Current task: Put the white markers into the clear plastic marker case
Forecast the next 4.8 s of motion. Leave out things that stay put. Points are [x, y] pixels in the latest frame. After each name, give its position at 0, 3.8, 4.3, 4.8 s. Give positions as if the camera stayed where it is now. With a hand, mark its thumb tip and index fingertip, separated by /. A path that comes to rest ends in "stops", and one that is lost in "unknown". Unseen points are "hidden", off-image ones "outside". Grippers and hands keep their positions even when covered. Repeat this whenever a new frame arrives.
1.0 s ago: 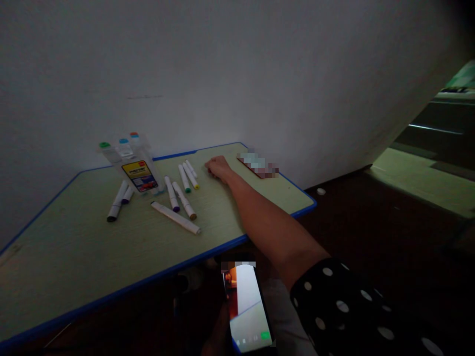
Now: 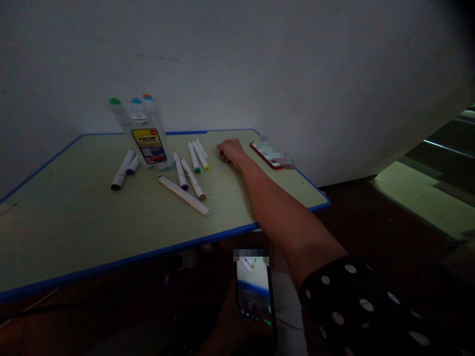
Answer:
right hand: [218, 148]/[218, 151] [209, 154]/[208, 154] [208, 153]/[208, 157] [200, 156]/[204, 155]

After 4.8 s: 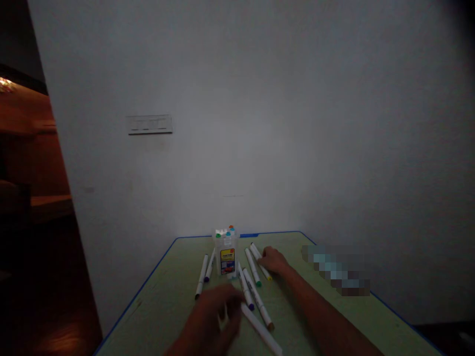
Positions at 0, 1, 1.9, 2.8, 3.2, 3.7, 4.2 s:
white marker with dark blue cap: [211, 264] [208, 262] [190, 217] [229, 210] [225, 241] [204, 248] [200, 258]
clear plastic marker case: [227, 254] [227, 254] [227, 254] [227, 254] [226, 258] [210, 270] [204, 284]
white marker with grey cap: [260, 329] [260, 329] [260, 329] [260, 329] [260, 329] [246, 324] [250, 293]
white marker with purple cap: [246, 287] [246, 287] [246, 287] [246, 287] [246, 287] [243, 285] [242, 264]
white marker with brown cap: [258, 300] [258, 300] [258, 300] [258, 300] [258, 300] [256, 286] [255, 276]
left hand: [245, 334]/[255, 327] [207, 268]/[202, 261] [200, 230]/[199, 227] [206, 228]/[206, 229] [225, 259]/[212, 235] [207, 272]/[195, 242] [197, 288]/[186, 258]
right hand: [261, 261]/[263, 259] [264, 267]/[266, 263] [263, 265]/[265, 264] [228, 204]/[230, 196] [219, 228]/[221, 235] [244, 304]/[249, 294] [242, 264]/[252, 250]

